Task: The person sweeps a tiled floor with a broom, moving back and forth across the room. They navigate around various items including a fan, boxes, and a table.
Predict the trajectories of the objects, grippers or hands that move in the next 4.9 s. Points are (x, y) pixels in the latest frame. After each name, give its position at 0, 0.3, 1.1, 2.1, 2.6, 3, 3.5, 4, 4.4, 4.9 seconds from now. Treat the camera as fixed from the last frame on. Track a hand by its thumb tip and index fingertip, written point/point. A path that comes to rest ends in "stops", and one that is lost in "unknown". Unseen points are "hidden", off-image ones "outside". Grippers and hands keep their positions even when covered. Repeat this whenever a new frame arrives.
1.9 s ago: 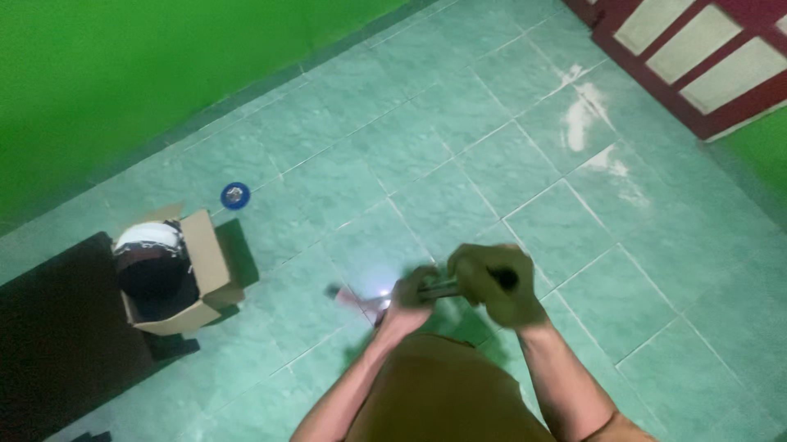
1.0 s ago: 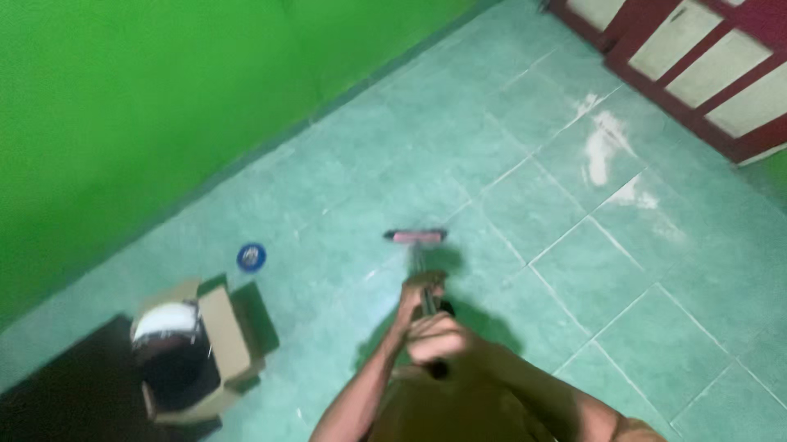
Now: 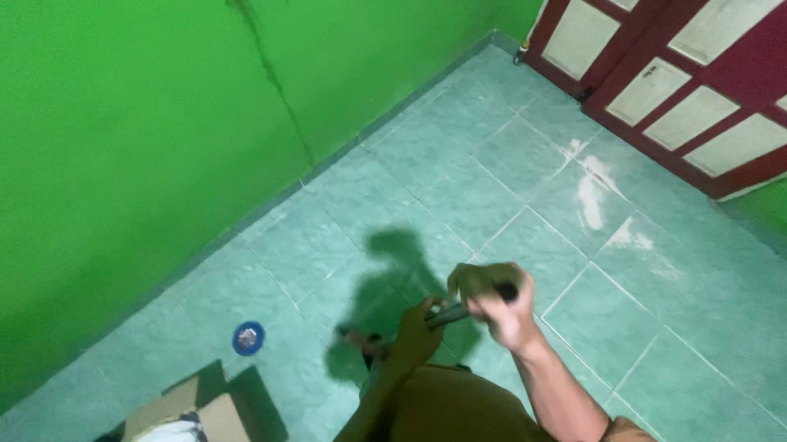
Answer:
pink broom with long dark handle: (424, 323) (369, 303) (406, 213) (526, 66) (493, 68) outside (542, 14) outside outside outside
wide maroon door with cream panels and handle: (701, 92) (701, 92) (701, 92) (701, 92) (701, 92) (701, 92) (701, 92) outside outside outside
left hand: (441, 321)/(441, 310) (384, 307)/(385, 304) (413, 227)/(412, 216) (523, 103)/(528, 98) (490, 116)/(488, 113) (573, 46)/(576, 43) (553, 12)/(553, 16) outside outside outside
right hand: (474, 283)/(477, 306) (384, 244)/(387, 268) (456, 145)/(451, 161) outside/(588, 28) outside/(522, 17) outside outside outside outside unknown

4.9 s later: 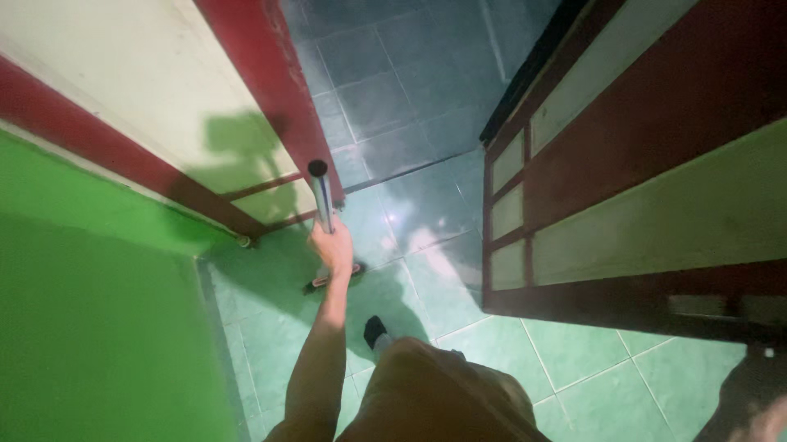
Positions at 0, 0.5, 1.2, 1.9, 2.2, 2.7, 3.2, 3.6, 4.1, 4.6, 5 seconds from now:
pink broom with long dark handle: (327, 221) (515, 281) (544, 264) (551, 286) (501, 218) outside (514, 396) (467, 384) (441, 387) (538, 378) (607, 389)
left hand: (333, 212)/(334, 212) (529, 279)/(519, 273) (548, 272)/(541, 270) (537, 315)/(537, 312) (487, 252)/(494, 250) outside (499, 393)/(508, 392) (466, 388)/(463, 381) (435, 391)/(442, 401) (514, 369)/(501, 363) (573, 383)/(570, 375)

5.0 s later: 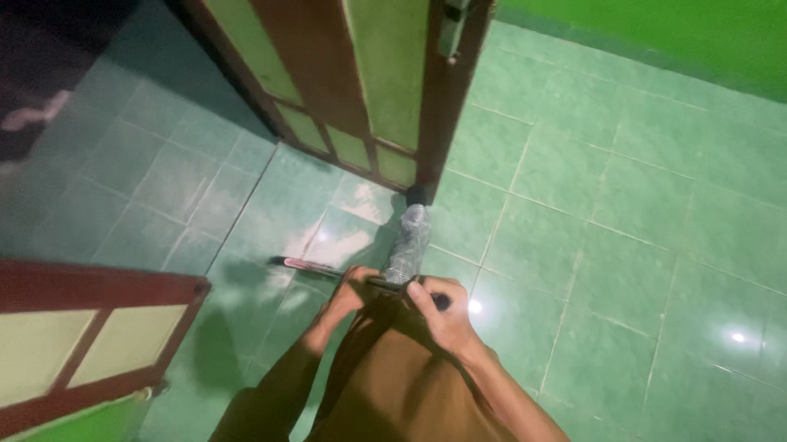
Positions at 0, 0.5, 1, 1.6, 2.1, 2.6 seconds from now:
pink broom with long dark handle: (363, 281) (441, 235) (565, 187) (421, 145) (647, 32) (544, 88)
left hand: (381, 286)/(377, 281) (462, 240)/(446, 252) (574, 214)/(571, 211) (436, 164)/(432, 164) (644, 73)/(630, 78) (543, 107)/(537, 106)
right hand: (410, 288)/(425, 309) (524, 256)/(531, 277) (562, 164)/(587, 182) (512, 102)/(511, 122) outside (620, 25)/(612, 40)

